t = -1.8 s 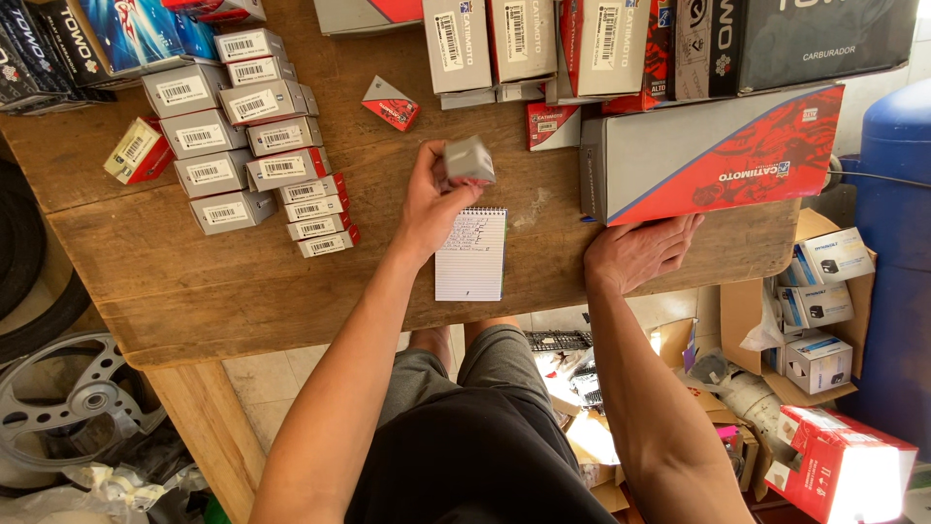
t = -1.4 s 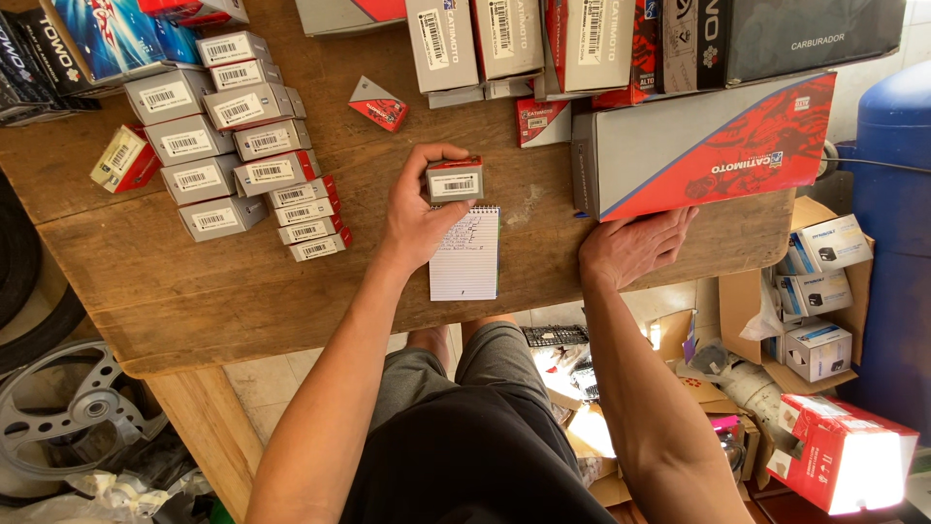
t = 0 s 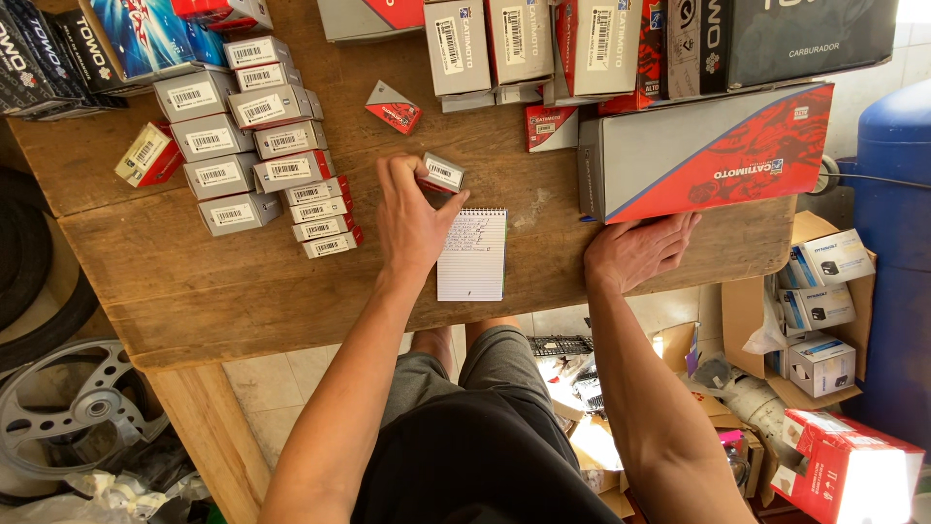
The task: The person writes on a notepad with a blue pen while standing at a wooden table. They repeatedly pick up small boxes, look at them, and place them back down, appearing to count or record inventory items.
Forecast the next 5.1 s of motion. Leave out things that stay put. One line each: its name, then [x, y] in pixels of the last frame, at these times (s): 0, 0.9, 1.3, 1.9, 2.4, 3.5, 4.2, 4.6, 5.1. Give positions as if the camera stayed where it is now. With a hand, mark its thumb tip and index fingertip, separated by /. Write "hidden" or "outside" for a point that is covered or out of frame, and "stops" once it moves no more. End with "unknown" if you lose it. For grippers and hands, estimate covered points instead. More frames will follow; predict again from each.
blue ballpoint pen: [588, 220] [588, 220] [570, 237] [566, 246] [563, 262] [510, 244] stops
left hand: [464, 197]/[421, 175] [419, 286]/[410, 253] [415, 323]/[412, 296] [439, 312]/[437, 286] [463, 314]/[454, 258] [447, 309]/[454, 261] stops
right hand: [639, 218]/[686, 205] [635, 220]/[689, 203] [605, 261]/[609, 225] [574, 264]/[593, 255] [550, 257]/[548, 262] [503, 224]/[510, 212] [512, 225]/[516, 207] [513, 224]/[517, 206] [530, 221]/[522, 207]

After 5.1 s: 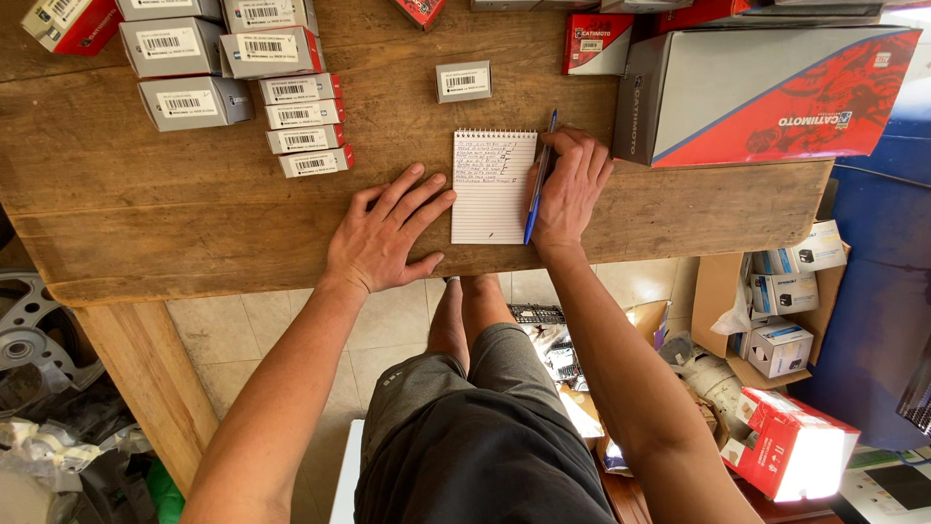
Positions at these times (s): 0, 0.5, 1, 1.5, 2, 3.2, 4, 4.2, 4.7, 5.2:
blue ballpoint pen: [540, 178] [540, 178] [540, 178] [544, 177] [509, 238] [498, 239] [506, 215] stops
left hand: [443, 255]/[455, 193] [441, 254]/[455, 193] [441, 254]/[455, 194] [442, 252]/[461, 204] [436, 253]/[462, 205] [436, 265]/[462, 215] [433, 264]/[458, 205] stops
right hand: [551, 160]/[549, 140] [551, 162]/[548, 141] [551, 162]/[547, 142] [540, 158]/[555, 141] [482, 204]/[489, 201] [471, 216]/[479, 207] [465, 188]/[477, 194] stops

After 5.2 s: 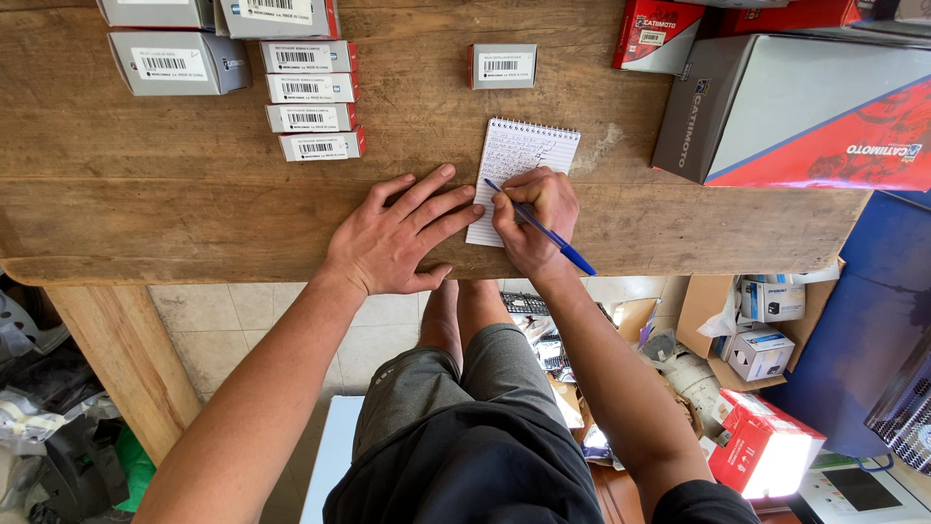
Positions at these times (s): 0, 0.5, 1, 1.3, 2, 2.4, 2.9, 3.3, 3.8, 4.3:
blue ballpoint pen: [538, 226] [542, 226] [540, 226] [543, 227] [543, 226] [562, 225] stops
right hand: [496, 191]/[508, 199] [499, 190]/[512, 200] [498, 191]/[511, 201] [501, 191]/[512, 201] [503, 190]/[516, 202] [518, 192]/[529, 202] [507, 190]/[521, 201] [506, 189]/[520, 199] [511, 190]/[523, 200] [515, 192]/[527, 202]

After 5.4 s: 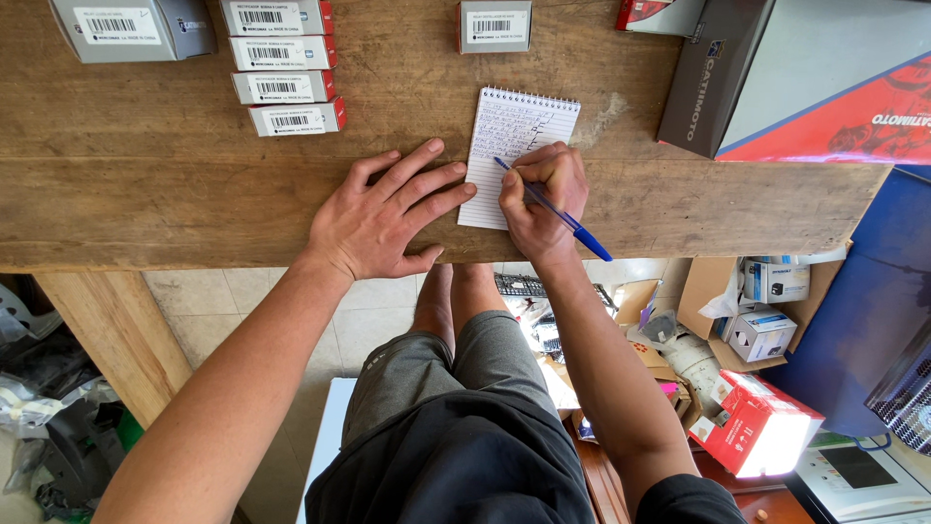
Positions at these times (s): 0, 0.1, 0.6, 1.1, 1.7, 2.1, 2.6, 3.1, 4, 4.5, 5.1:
blue ballpoint pen: [553, 208] [552, 208] [555, 208] [559, 208] [559, 208] [560, 209] [561, 208] [563, 210] [582, 212] [617, 222] [615, 219]
right hand: [507, 168]/[522, 180] [509, 167]/[522, 179] [511, 168]/[525, 180] [515, 168]/[529, 181] [517, 168]/[529, 181] [518, 168]/[530, 181] [521, 168]/[533, 181] [525, 168]/[536, 183] [551, 168]/[556, 171] [609, 172]/[621, 175] [603, 168]/[613, 171]

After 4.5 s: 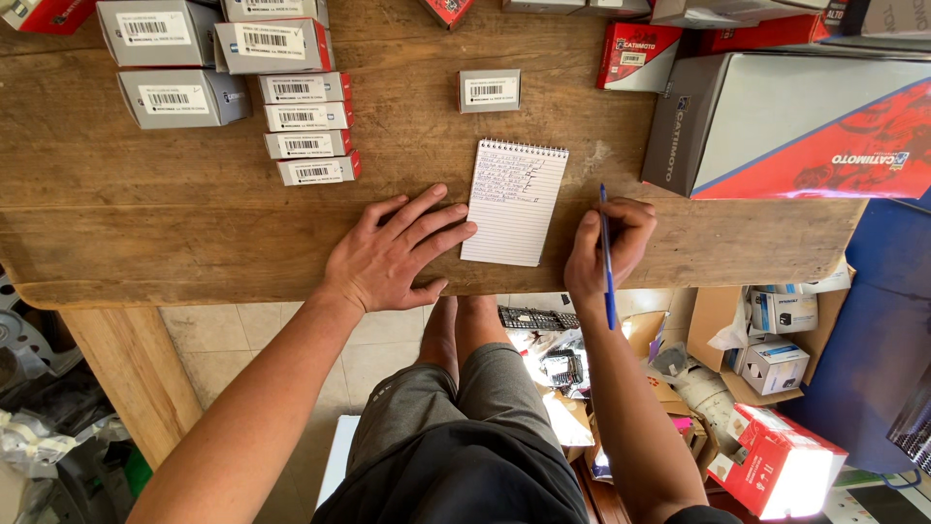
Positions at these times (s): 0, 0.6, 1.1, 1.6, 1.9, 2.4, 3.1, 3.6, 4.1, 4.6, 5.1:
blue ballpoint pen: [607, 256] [604, 253] [582, 258] [563, 250] stops
right hand: [596, 211]/[608, 213] [591, 207]/[601, 210] [535, 225]/[545, 228] [519, 217]/[531, 219] [521, 216]/[531, 218] [521, 216]/[531, 217] [519, 217]/[530, 221] [522, 218]/[533, 221] stops

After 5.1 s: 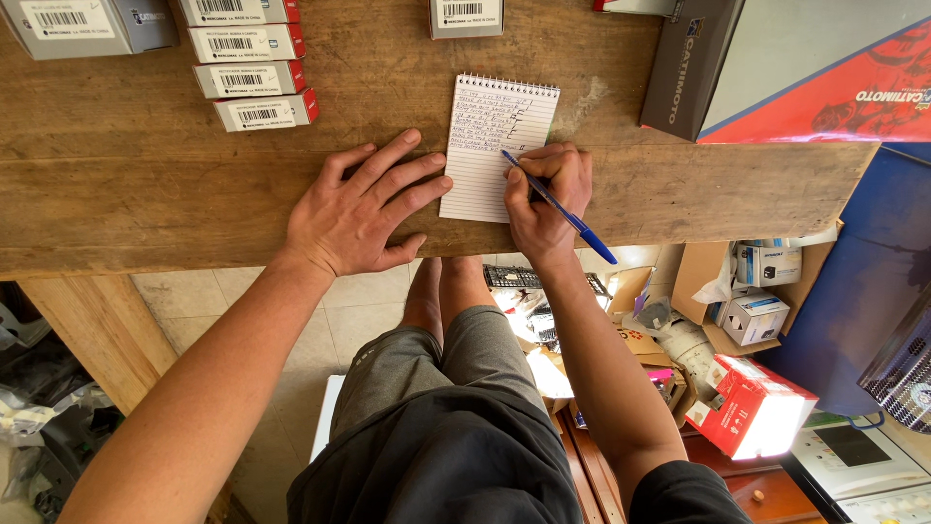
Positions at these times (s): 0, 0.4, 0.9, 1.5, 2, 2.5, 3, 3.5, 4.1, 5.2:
blue ballpoint pen: [559, 207] [560, 206] [563, 206] [564, 208] [579, 212] [571, 212] [570, 210] [579, 214] [575, 215] [567, 213]
right hand: [516, 166]/[528, 172] [520, 166]/[530, 172] [522, 167]/[532, 172] [523, 167]/[533, 173] [535, 171]/[543, 176] [545, 164]/[552, 161] [556, 163]/[557, 158] [554, 167]/[563, 165] [528, 171]/[542, 176] [524, 168]/[537, 172]

